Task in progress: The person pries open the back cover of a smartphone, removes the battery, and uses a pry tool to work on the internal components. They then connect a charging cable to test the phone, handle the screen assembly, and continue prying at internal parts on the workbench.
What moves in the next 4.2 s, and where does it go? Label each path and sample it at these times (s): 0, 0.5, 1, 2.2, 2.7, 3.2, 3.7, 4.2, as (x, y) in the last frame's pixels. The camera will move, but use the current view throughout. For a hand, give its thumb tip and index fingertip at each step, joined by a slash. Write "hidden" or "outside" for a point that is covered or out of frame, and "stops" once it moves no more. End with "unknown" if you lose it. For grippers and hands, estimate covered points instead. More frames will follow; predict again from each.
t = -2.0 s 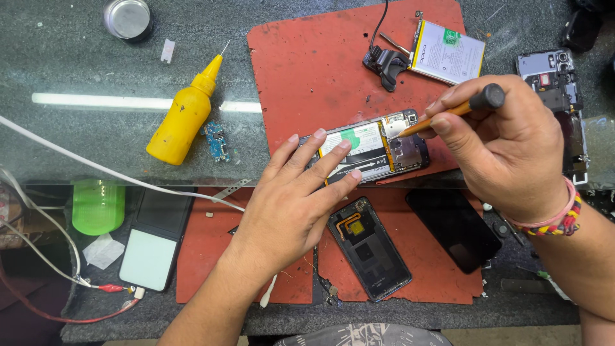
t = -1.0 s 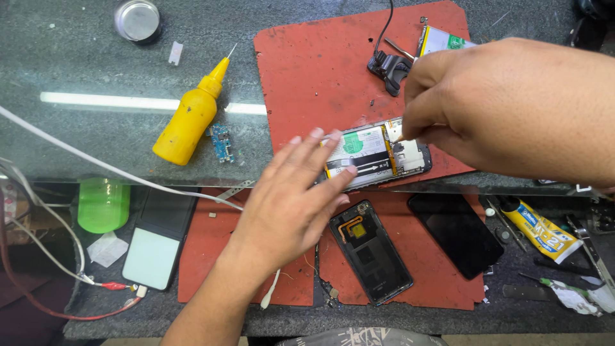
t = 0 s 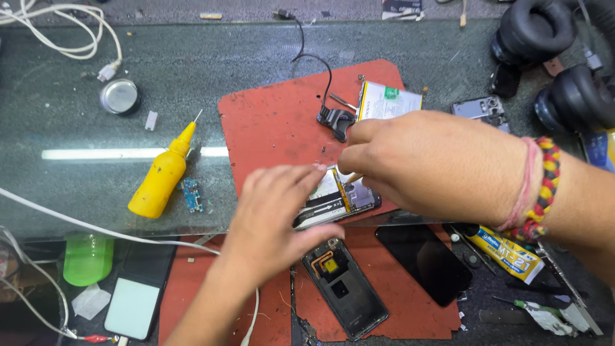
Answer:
orange screwdriver with black cap: (357, 176) hidden hidden (388, 164) (408, 183) (390, 200) (385, 202) hidden
opened smartphone with exposed battery: (325, 197) (324, 206) stops
left hand: (335, 226)/(320, 172) (329, 244)/(327, 181) (330, 251)/(325, 186) (310, 176)/(314, 162) (310, 182)/(313, 170) stops
right hand: (361, 189)/(360, 171) (369, 204)/(373, 190) (370, 216)/(373, 197) (387, 176)/(397, 166) (402, 204)/(417, 182) (391, 219)/(412, 203) (392, 219)/(387, 201) (398, 217)/(393, 205)

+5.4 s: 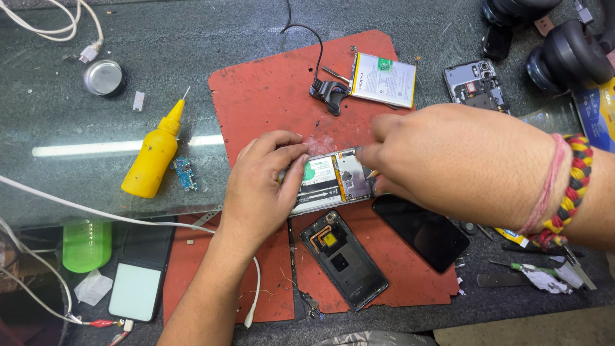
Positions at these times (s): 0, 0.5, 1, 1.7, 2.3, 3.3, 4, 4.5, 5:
orange screwdriver with black cap: (376, 173) (378, 173) (380, 172) hidden hidden (310, 140) (421, 181) (395, 178) (388, 173)
left hand: (303, 160)/(304, 150) (303, 161)/(304, 151) (276, 150)/(273, 109) (285, 153)/(285, 120) (294, 157)/(296, 133) (297, 151)/(296, 139) (301, 159)/(298, 143) stops
right hand: (391, 190)/(391, 172) (400, 192)/(387, 167) (397, 191)/(386, 165) (400, 186)/(399, 167) (389, 185)/(391, 168) (321, 155)/(339, 137) (426, 190)/(424, 168) (393, 190)/(383, 180) (371, 189)/(354, 153)

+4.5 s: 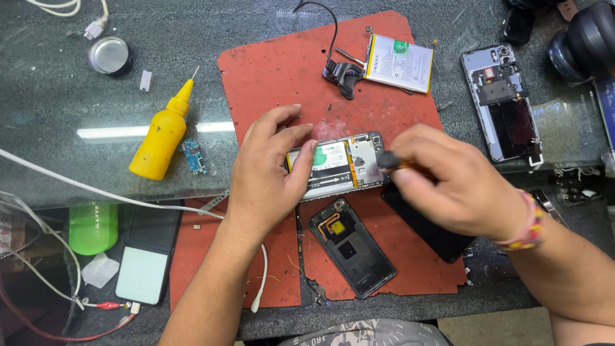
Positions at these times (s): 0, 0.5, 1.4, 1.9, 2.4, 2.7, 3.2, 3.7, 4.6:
orange screwdriver with black cap: (407, 166) (400, 160) (378, 173) (373, 180) (373, 137) (367, 141) (363, 149) (353, 160) (352, 154)
left hand: (312, 146)/(309, 130) (313, 147)/(311, 129) (314, 146)/(312, 130) (314, 146)/(313, 129) (313, 145)/(313, 130) (315, 145)/(313, 130) (321, 152)/(316, 130) (327, 212)/(328, 138) (325, 214)/(323, 133)
right hand: (404, 178)/(395, 168) (381, 177)/(365, 140) (379, 187)/(374, 155) (377, 187)/(375, 158) (379, 189)/(357, 133) (379, 191)/(354, 137) (373, 192)/(356, 149) (381, 195)/(354, 154) (378, 198)/(342, 151)

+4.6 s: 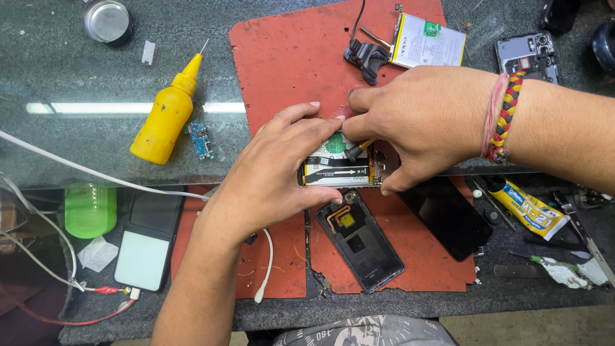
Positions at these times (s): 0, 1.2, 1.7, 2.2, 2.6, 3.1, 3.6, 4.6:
orange screwdriver with black cap: (366, 144) (463, 145) (468, 160) (381, 160) (372, 161) (361, 166) (357, 166) (400, 187)
left hand: (336, 206)/(338, 120) (334, 202)/(333, 124) (336, 201)/(335, 122) (335, 202)/(337, 122) (336, 203)/(338, 119) (336, 202)/(336, 119) (337, 202)/(334, 119) (341, 193)/(361, 157)
right hand: (391, 192)/(355, 140) (445, 153)/(448, 144) (441, 164)/(431, 156) (398, 167)/(380, 154) (391, 165)/(371, 152) (381, 165)/(359, 152) (376, 190)/(360, 159) (381, 173)/(414, 167)

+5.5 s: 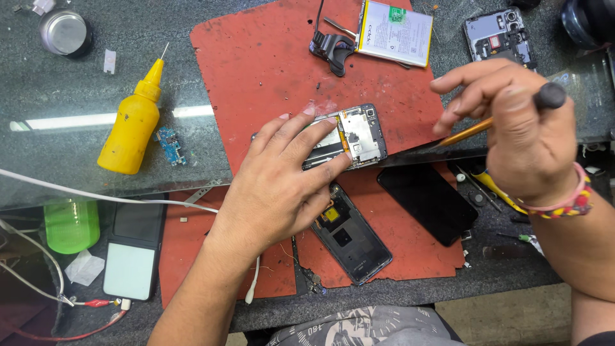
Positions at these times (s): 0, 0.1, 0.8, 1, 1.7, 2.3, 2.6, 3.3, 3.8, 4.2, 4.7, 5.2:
orange screwdriver with black cap: (480, 127) (476, 126) (437, 104) (436, 104) (442, 93) (416, 98) (410, 96) (386, 118) hidden hidden hidden hidden
right hand: (501, 95)/(462, 112) (508, 98)/(465, 112) (404, 117)/(421, 98) (406, 116)/(421, 101) (415, 107)/(437, 71) (389, 116)/(411, 85) (392, 114)/(401, 93) (396, 122)/(433, 104) (409, 122)/(407, 114) (417, 128)/(415, 117) (413, 124)/(430, 107) (420, 127)/(431, 114)

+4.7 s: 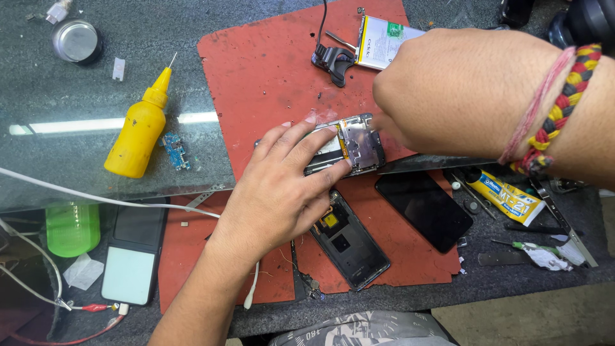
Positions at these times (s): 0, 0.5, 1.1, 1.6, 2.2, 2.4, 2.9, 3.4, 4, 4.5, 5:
orange screwdriver with black cap: hidden hidden hidden (378, 126) (380, 125) hidden hidden hidden (393, 91) (396, 119) (425, 109)
thin metal shield plate: (360, 143) (360, 143) (360, 143) (362, 144) (362, 144) (362, 144) (362, 143) (362, 143) (368, 141) (377, 141) (405, 116)
left hand: (326, 195)/(348, 163) (326, 194)/(349, 162) (327, 193)/(349, 161) (326, 193)/(349, 160) (326, 193)/(349, 161) (326, 193)/(349, 161) (325, 192)/(349, 161) (325, 190)/(350, 163) (326, 196)/(361, 156) (325, 187)/(356, 140) (326, 188)/(316, 113)
right hand: (410, 133)/(426, 117) (417, 136)/(428, 124) (409, 139)/(418, 123) (397, 141)/(407, 124) (404, 136)/(402, 126) (406, 135)/(400, 118) (407, 137)/(400, 119) (407, 143)/(407, 124) (406, 132)/(394, 83) (382, 166)/(367, 113) (405, 146)/(402, 87)

